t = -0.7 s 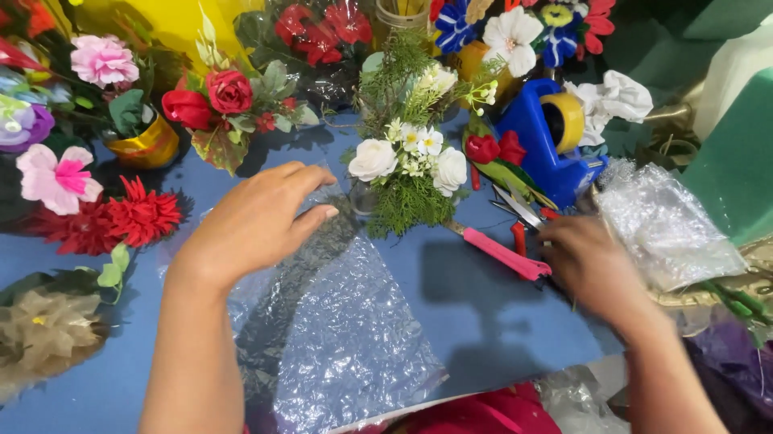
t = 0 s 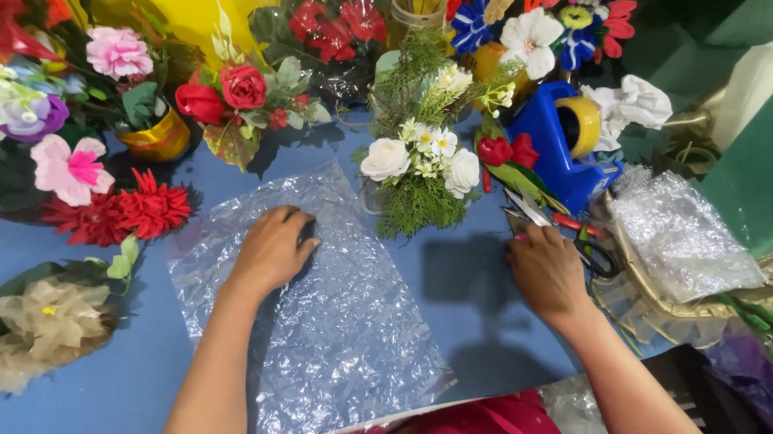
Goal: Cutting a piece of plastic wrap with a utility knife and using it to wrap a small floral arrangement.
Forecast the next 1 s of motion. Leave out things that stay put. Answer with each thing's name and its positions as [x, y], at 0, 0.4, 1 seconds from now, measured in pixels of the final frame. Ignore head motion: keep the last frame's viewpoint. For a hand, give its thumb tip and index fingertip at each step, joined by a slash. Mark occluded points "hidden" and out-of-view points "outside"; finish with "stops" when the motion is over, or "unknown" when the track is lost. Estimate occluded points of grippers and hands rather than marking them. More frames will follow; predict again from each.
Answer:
pink utility knife: [522, 240] [517, 288] [517, 288]
small white rose and fern arrangement: [419, 163] [419, 165] [400, 177]
left hand: [314, 242]/[310, 219] [361, 230]/[353, 199] [352, 238]/[342, 215]
right hand: [512, 258]/[515, 247] [480, 196]/[473, 158] [459, 203]/[454, 165]

